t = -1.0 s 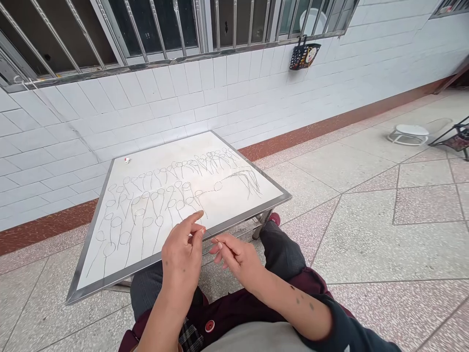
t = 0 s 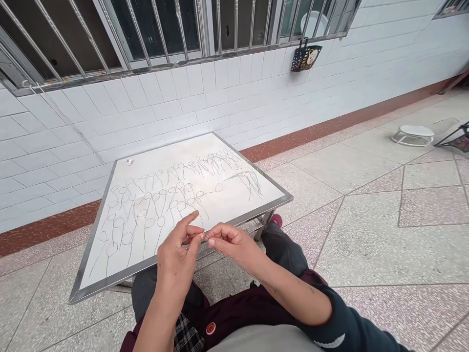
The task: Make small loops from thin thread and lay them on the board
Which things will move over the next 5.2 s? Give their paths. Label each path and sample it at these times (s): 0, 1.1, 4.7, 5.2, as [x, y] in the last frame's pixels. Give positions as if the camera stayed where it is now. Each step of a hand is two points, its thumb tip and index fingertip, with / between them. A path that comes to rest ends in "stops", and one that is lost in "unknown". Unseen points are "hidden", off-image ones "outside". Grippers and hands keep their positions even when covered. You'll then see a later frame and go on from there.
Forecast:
thin wire loop with tail: [204, 238] [209, 204] [199, 198] [199, 198]
left hand: [200, 233]/[198, 215] [207, 253]/[207, 239] [223, 265]/[224, 268] [226, 269]/[227, 270]
right hand: [208, 241]/[208, 243] [231, 216]/[229, 219] [221, 191]/[219, 193] [221, 195]/[219, 197]

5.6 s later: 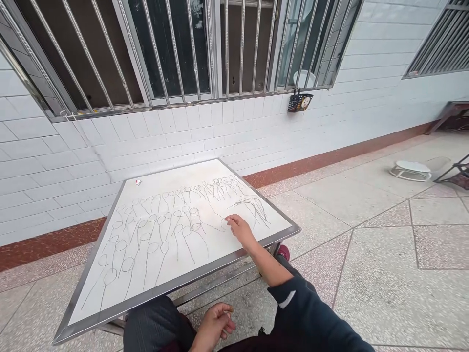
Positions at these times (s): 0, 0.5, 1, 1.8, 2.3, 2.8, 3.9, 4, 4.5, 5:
thin wire strand: [219, 214] [211, 262] [197, 274] [213, 281] [215, 275] [222, 285] [228, 296] [228, 297] [230, 291] [227, 299]
left hand: [235, 310]/[235, 313] [201, 266]/[197, 250] [199, 272]/[190, 259] [218, 286]/[213, 263] [211, 284]/[208, 261] [217, 300]/[217, 270] [227, 306]/[226, 277] [224, 310]/[223, 281] [206, 319]/[207, 289] [224, 309]/[223, 280]
right hand: [228, 218]/[226, 221] [217, 257]/[217, 259] [212, 274]/[208, 276] [218, 268]/[218, 271] [220, 267]/[221, 272] [227, 280]/[224, 285] [232, 295]/[227, 300] [232, 302]/[227, 308] [236, 281]/[232, 288] [233, 289]/[230, 293]

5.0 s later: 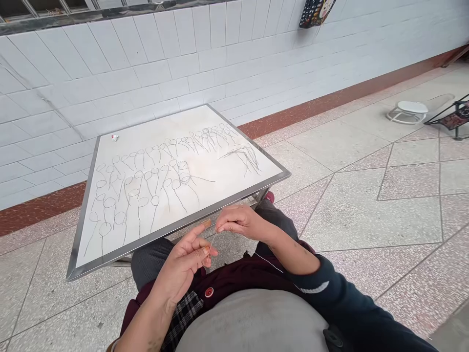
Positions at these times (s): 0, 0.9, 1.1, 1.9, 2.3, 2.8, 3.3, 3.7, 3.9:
thin wire strand: [214, 238] [206, 234] [204, 233] [201, 231] [201, 231] [198, 233] [198, 235] [198, 238] [197, 240]
left hand: [210, 246]/[211, 224] [196, 236]/[195, 218] [198, 234]/[195, 215] [196, 228]/[189, 209] [196, 229]/[189, 210] [192, 228]/[184, 209] [195, 232]/[190, 213] [195, 236]/[192, 218] [192, 236]/[189, 218]
right hand: [219, 229]/[217, 233] [212, 229]/[208, 224] [207, 231]/[207, 232] [204, 234]/[200, 228] [206, 233]/[204, 236] [203, 241]/[201, 237] [203, 239]/[202, 241] [207, 242]/[206, 247] [207, 242]/[203, 244]

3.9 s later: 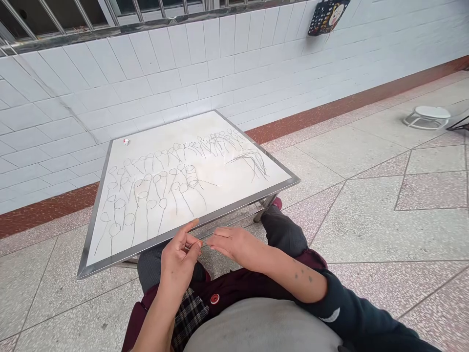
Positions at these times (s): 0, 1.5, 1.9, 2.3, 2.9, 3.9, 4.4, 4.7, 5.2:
left hand: [200, 240]/[197, 222] [199, 245]/[200, 225] [202, 247]/[206, 228] [203, 249]/[211, 233] [192, 245]/[199, 232] [202, 245]/[208, 228] [203, 250]/[207, 228] [193, 243]/[190, 223] [202, 246]/[202, 232]
right hand: [214, 246]/[211, 248] [220, 242]/[216, 246] [216, 252]/[210, 257] [217, 255]/[212, 258] [222, 245]/[217, 247] [214, 253]/[212, 251] [218, 253]/[217, 256] [223, 244]/[216, 249] [218, 246]/[213, 251]

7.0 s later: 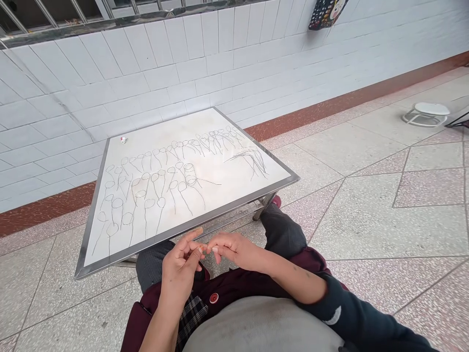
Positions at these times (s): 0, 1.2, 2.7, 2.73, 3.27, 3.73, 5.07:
thin wire strand: [206, 249] [205, 237] hidden hidden hidden hidden hidden
left hand: [203, 246]/[202, 231] [183, 231]/[181, 222] unknown
right hand: [213, 248]/[207, 256] [223, 241]/[222, 244] [215, 181]/[213, 181] [214, 181]/[212, 182] [231, 181]/[227, 181] [217, 184]/[215, 183] [197, 175]/[200, 179]

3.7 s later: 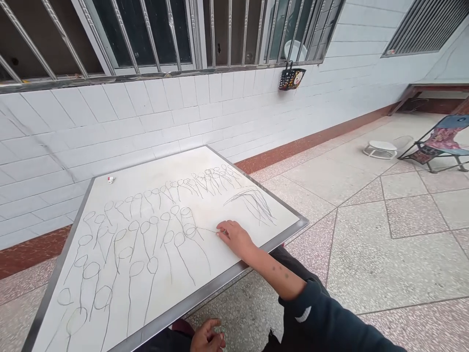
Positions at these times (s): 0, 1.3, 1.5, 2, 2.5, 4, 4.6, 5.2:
thin wire loop with tail: [201, 229] [198, 230] [200, 235] [205, 230] [199, 247] stops
thin wire strand: hidden hidden [188, 297] [191, 288] [189, 282] [235, 320] [238, 340] [237, 350]
right hand: [221, 233]/[219, 231] [202, 230]/[205, 235] [202, 238]/[205, 241] [206, 234]/[209, 237] [197, 292]/[196, 293] [239, 306]/[229, 304] [249, 320]/[243, 325] [247, 340]/[240, 343]

